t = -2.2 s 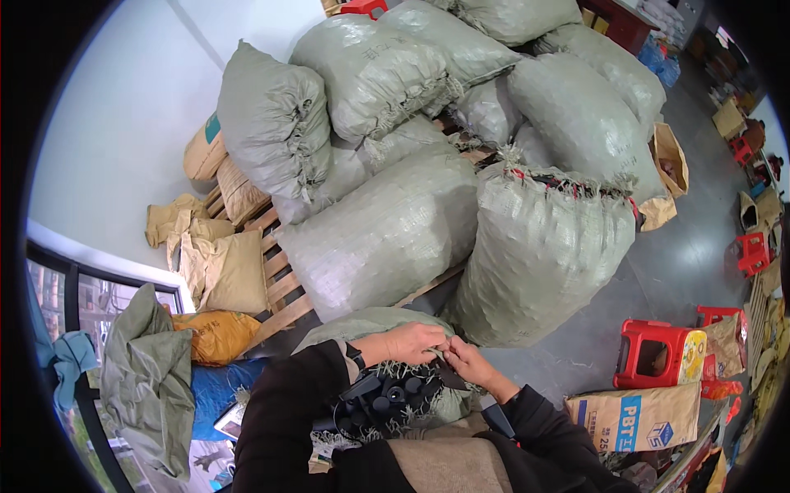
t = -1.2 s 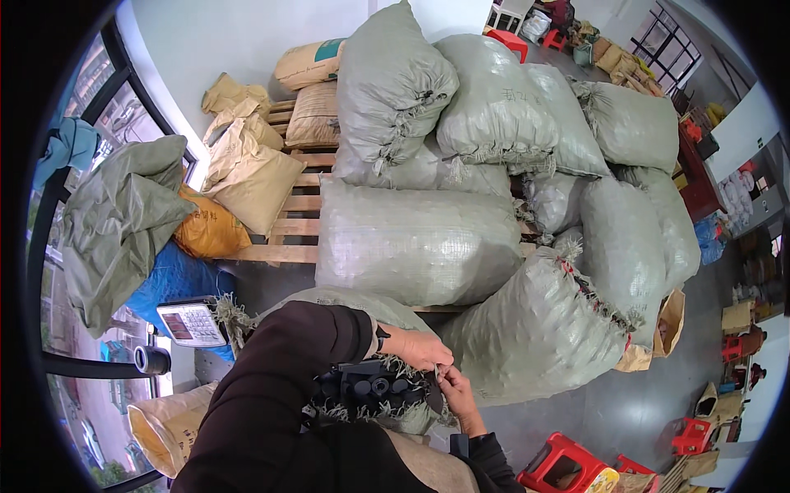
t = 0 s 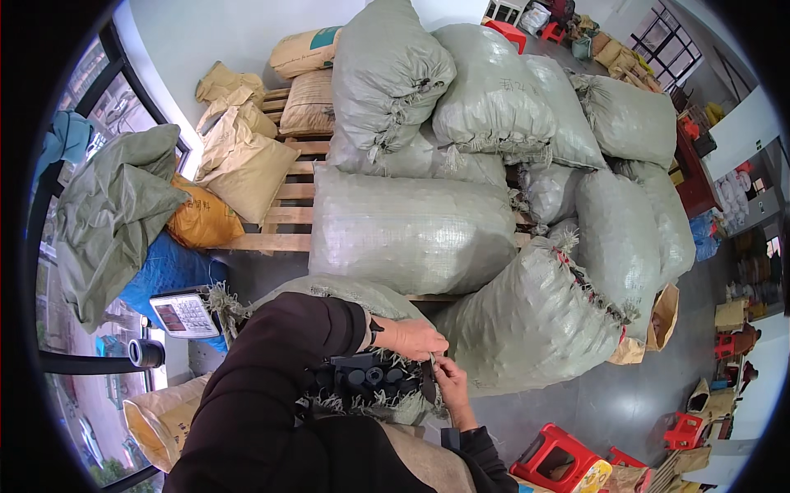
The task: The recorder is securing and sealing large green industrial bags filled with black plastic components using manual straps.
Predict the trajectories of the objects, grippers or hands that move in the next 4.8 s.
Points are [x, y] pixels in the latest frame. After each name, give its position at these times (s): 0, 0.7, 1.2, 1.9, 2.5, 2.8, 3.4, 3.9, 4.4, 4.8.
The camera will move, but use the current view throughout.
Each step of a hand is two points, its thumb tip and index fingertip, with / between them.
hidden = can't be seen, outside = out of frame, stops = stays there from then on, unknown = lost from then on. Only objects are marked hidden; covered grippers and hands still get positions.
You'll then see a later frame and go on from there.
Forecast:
left hand: [427, 356]/[434, 352] [425, 359]/[436, 357] [423, 359]/[428, 358] [427, 351]/[423, 352] [424, 363]/[419, 353] [423, 363]/[422, 356] [423, 355]/[424, 351] [433, 353]/[444, 349] stops
right hand: [435, 365]/[433, 360] [437, 360]/[436, 362] [435, 359]/[436, 365] [437, 366]/[437, 365] [430, 369]/[436, 371] [431, 369]/[437, 370] [430, 365]/[436, 366] [440, 356]/[440, 351] stops

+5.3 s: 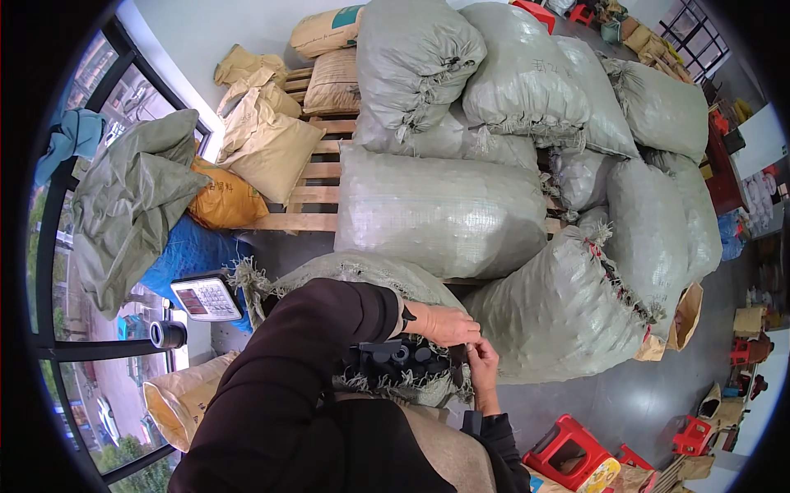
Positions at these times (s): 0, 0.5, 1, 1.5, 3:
long dark brown strap: [459, 360] [459, 360] [457, 357] [455, 354] [449, 344]
left hand: [459, 342]/[470, 339] [461, 340]/[467, 336] [457, 342]/[465, 341] [454, 337]/[462, 336] [454, 336]/[447, 336]

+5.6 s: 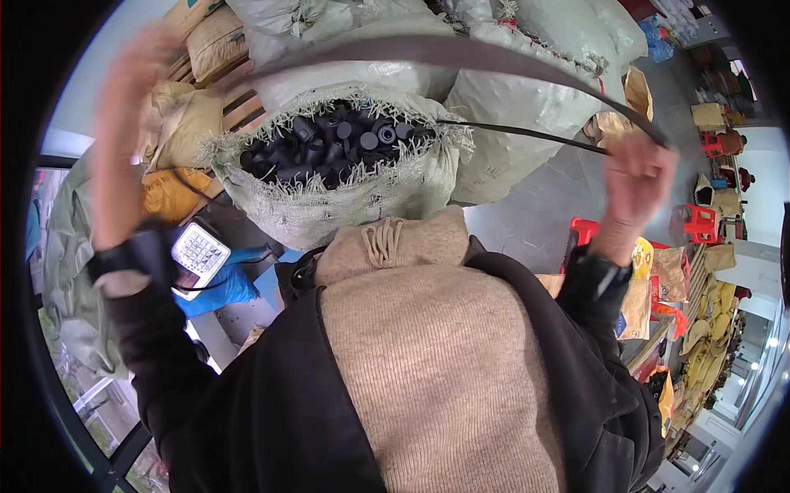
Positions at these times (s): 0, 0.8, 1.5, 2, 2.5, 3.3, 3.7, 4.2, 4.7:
open green woven sack of black plastic parts: [336, 163] [350, 150] [346, 147] [335, 147] stops
long dark brown strap: [475, 55] [520, 197] [450, 178] [449, 178] [451, 183] [459, 194] [455, 202] [453, 192] [441, 192]
left hand: [151, 58]/[168, 36] [424, 179]/[412, 163] [441, 188]/[432, 181] [440, 193]/[431, 187] [447, 198]/[440, 191] [459, 194]/[438, 191] [453, 191]/[448, 189] [453, 197]/[438, 190] [435, 189]/[425, 189]
right hand: [666, 152]/[654, 174] [635, 199]/[634, 189] [450, 182]/[454, 187] [450, 181]/[455, 187] [454, 186]/[456, 189] [463, 199]/[471, 194] [465, 207]/[468, 203] [456, 193]/[460, 200] [453, 186]/[454, 191]

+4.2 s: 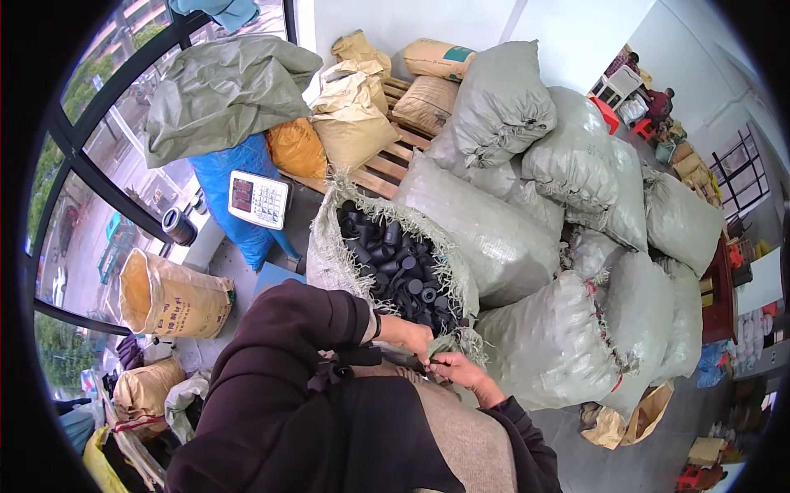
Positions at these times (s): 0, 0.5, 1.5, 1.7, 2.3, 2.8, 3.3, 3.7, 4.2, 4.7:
open green woven sack of black plastic parts: [393, 265] [395, 267] [394, 270] [395, 272] [389, 273] [393, 269] [391, 272] [392, 271] [392, 272] [397, 282]
long dark brown strap: [430, 365] [424, 358] [432, 353] [426, 353] [418, 350] [417, 347] [415, 351] [415, 354] [422, 344] [447, 249]
left hand: [426, 367]/[423, 354] [423, 353]/[418, 347] [423, 349]/[425, 342] [421, 345]/[418, 340] [413, 340]/[414, 344] [407, 336]/[406, 339] [405, 332]/[402, 338] [409, 342]/[408, 344] [411, 309]/[408, 307] [457, 184]/[455, 188]
right hand: [430, 367]/[428, 373] [433, 361]/[432, 365] [429, 355]/[433, 348] [426, 352]/[432, 344] [420, 346]/[426, 337] [419, 346]/[425, 337] [418, 346]/[425, 335] [418, 349]/[425, 337] [419, 346]/[428, 334] [425, 312]/[436, 305]

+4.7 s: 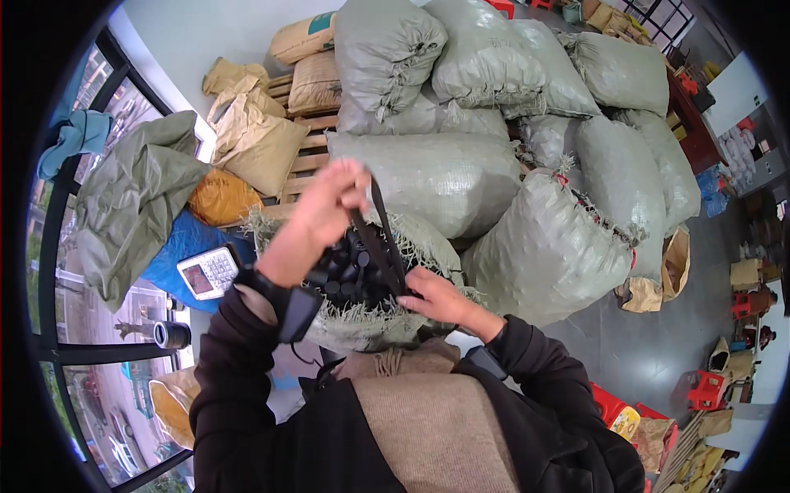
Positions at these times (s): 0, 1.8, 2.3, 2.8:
long dark brown strap: [380, 240] [364, 213] stops
left hand: [352, 169]/[352, 174] [383, 231]/[385, 250] [372, 234]/[379, 250] [368, 238]/[372, 249]
right hand: [402, 301]/[409, 287] [356, 183]/[340, 163] unknown

